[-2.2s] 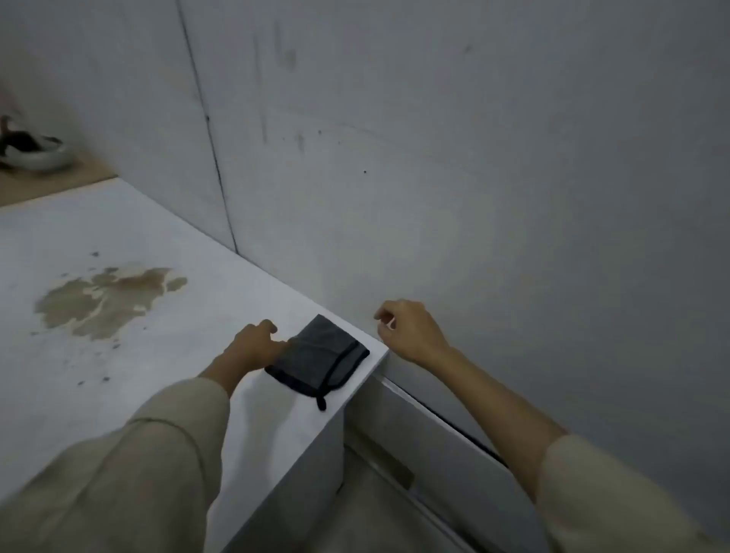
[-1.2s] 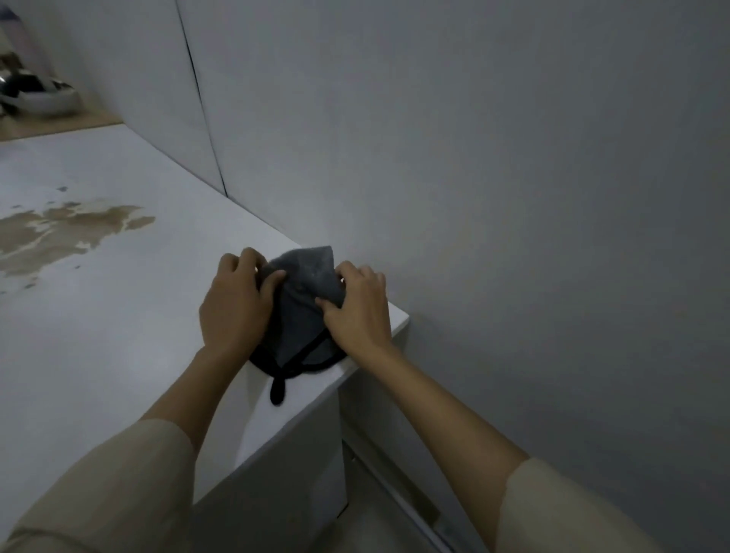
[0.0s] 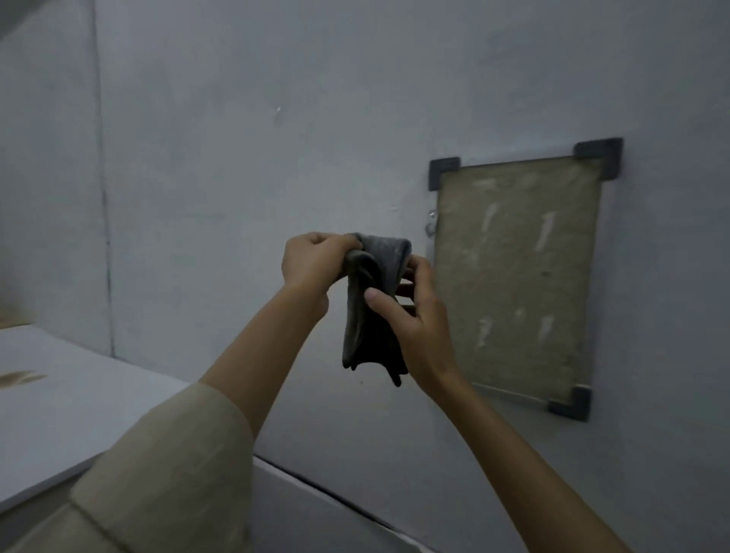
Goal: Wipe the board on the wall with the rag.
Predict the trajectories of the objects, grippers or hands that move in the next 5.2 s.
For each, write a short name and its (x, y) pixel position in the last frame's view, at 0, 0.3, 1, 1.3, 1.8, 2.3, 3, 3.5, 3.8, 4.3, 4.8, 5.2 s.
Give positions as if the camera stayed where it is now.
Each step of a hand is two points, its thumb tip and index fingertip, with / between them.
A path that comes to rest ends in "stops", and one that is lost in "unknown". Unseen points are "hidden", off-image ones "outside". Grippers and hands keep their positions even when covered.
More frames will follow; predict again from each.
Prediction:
dark gray rag: (375, 299) (470, 293) (471, 315) (431, 186) (442, 223) (465, 221) (428, 208) (425, 217) (454, 228) (441, 228) (399, 228) (461, 228)
left hand: (357, 246)/(353, 249) (425, 232)/(406, 203) (452, 272)/(457, 250) (419, 192)/(418, 164) (462, 235)/(486, 204) (489, 219)/(519, 185) (436, 199)/(448, 179) (438, 200)/(446, 191) (446, 211)/(471, 171) (435, 214)/(461, 170) (418, 214)/(429, 172) (470, 233)/(456, 195)
right hand: (364, 292)/(379, 261) (480, 250)/(485, 232) (566, 253)/(547, 229) (573, 198)/(599, 132) (571, 283)/(598, 139) (577, 294)/(595, 142) (585, 290)/(599, 142) stops

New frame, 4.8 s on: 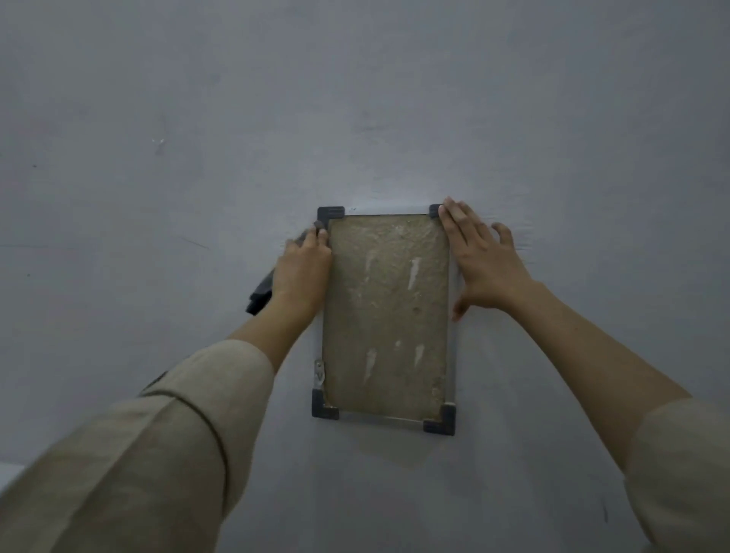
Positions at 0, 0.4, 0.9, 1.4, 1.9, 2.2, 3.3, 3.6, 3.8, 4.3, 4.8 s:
dark gray rag: (287, 268) (344, 269) (344, 261) (357, 242) (343, 244) (388, 253) (323, 254) (367, 266) (345, 263) (354, 272) (362, 281)
left hand: (307, 255)/(317, 217) (354, 273)/(341, 239) (342, 270)/(333, 232) (347, 257)/(352, 212) (334, 265)/(332, 217) (378, 266)/(382, 221) (319, 271)/(314, 226) (347, 282)/(356, 238) (343, 282)/(334, 237) (349, 292)/(348, 246) (350, 299)/(360, 256)

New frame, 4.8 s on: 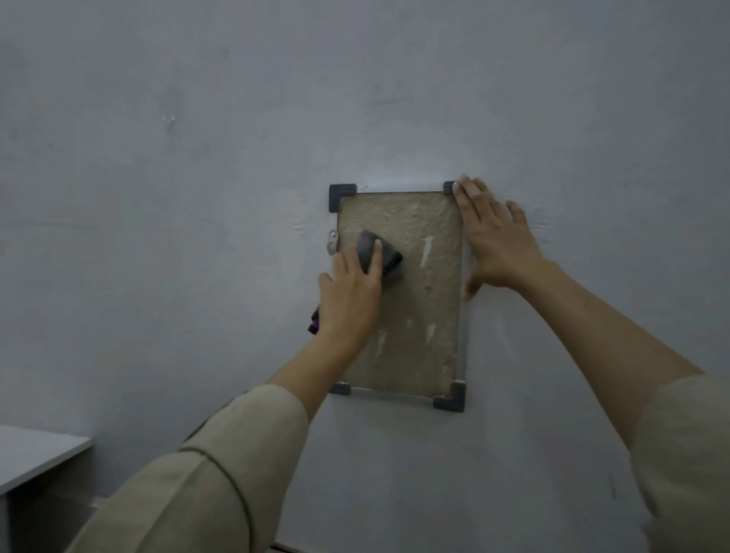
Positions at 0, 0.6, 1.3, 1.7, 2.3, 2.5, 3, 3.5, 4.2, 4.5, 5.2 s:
dark gray rag: (374, 260) (377, 283) (342, 282) (299, 295) (312, 275) (372, 297) (385, 274) (370, 237) (363, 215) (333, 228) (372, 317)
left hand: (361, 278)/(372, 234) (359, 294)/(380, 253) (329, 297)/(341, 253) (293, 312)/(297, 272) (300, 295)/(310, 252) (351, 304)/(383, 276) (370, 280)/(404, 246) (354, 244)/(378, 204) (352, 224)/(373, 187) (318, 238)/(335, 200) (356, 325)/(387, 296)

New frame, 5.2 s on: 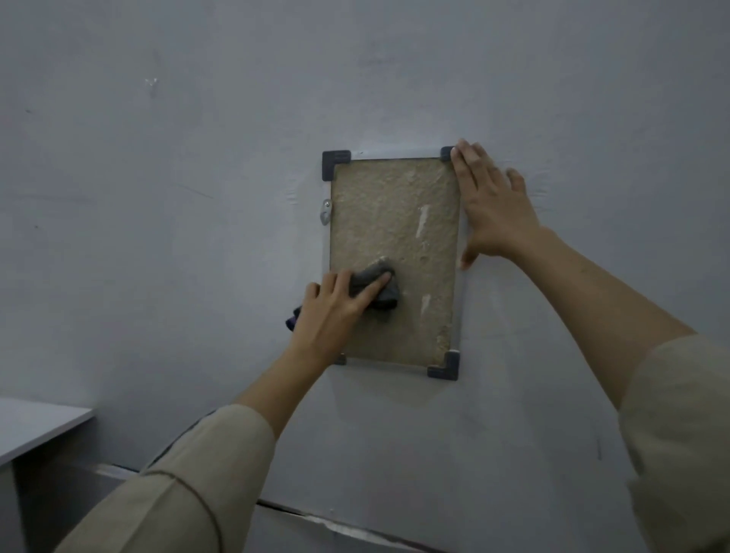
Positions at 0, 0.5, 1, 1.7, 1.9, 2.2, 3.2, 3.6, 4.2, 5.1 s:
dark gray rag: (367, 287) (351, 291) (371, 313) (335, 296) (378, 332) (346, 310) (381, 354) (357, 308) (349, 288) (348, 334)
left hand: (351, 295)/(383, 267) (331, 304)/(356, 264) (342, 340)/(376, 295) (319, 317)/(330, 272) (350, 345)/(389, 318) (327, 334)/(349, 293) (356, 360)/(400, 330) (339, 329)/(363, 287) (333, 292)/(360, 263) (336, 331)/(373, 321)
right hand: (455, 270)/(460, 148) (457, 269)/(462, 150) (449, 327)/(458, 213) stops

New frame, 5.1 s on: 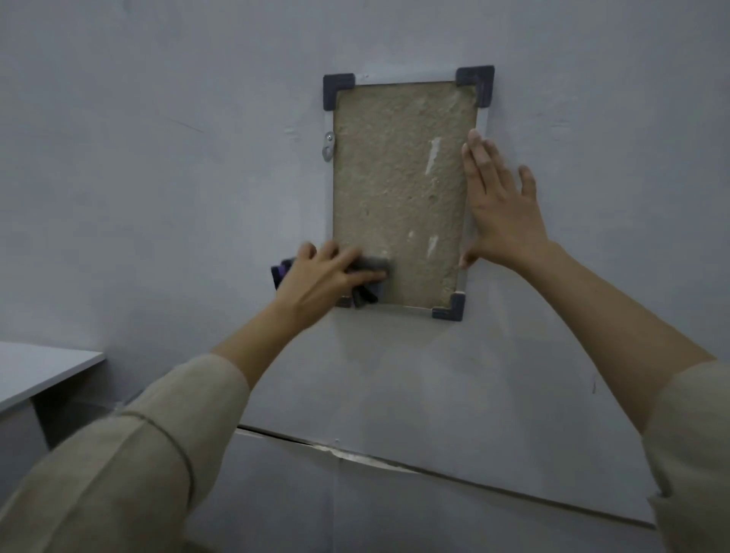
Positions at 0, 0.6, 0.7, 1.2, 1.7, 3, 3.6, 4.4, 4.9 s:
dark gray rag: (354, 277) (356, 244) (337, 213) (316, 228) (319, 265) (459, 152) (482, 94) (450, 125) (440, 139)
left hand: (341, 273)/(378, 264) (341, 247)/(371, 220) (328, 225)/(344, 191) (308, 248)/(324, 210) (311, 282)/(330, 246) (406, 210)/(379, 137) (363, 275)/(353, 183) (353, 277)/(354, 185) (353, 280)/(354, 185)
right hand: (458, 269)/(472, 146) (457, 270)/(471, 146) (458, 270)/(472, 146) (458, 269)/(471, 147) (459, 270)/(471, 147) (476, 185)/(475, 105) (500, 119)/(472, 92) (457, 129)/(440, 111) (446, 149)/(429, 122)

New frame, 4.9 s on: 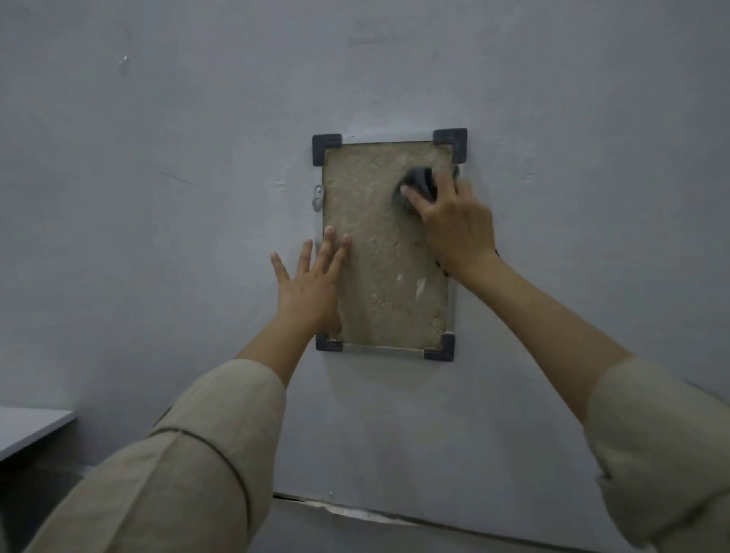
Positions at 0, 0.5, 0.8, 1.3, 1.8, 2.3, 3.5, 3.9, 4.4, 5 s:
dark gray rag: (422, 192) (434, 212) (424, 157) (430, 161) (433, 222) (439, 252) (439, 241) (435, 228) (434, 249) (418, 222)
right hand: (429, 200)/(412, 176) (440, 223)/(422, 201) (431, 174)/(412, 148) (437, 170)/(418, 147) (442, 233)/(423, 214) (453, 259)/(434, 252) (460, 258)/(437, 240) (447, 229)/(430, 223) (437, 256)/(421, 252) (424, 235)/(408, 233)

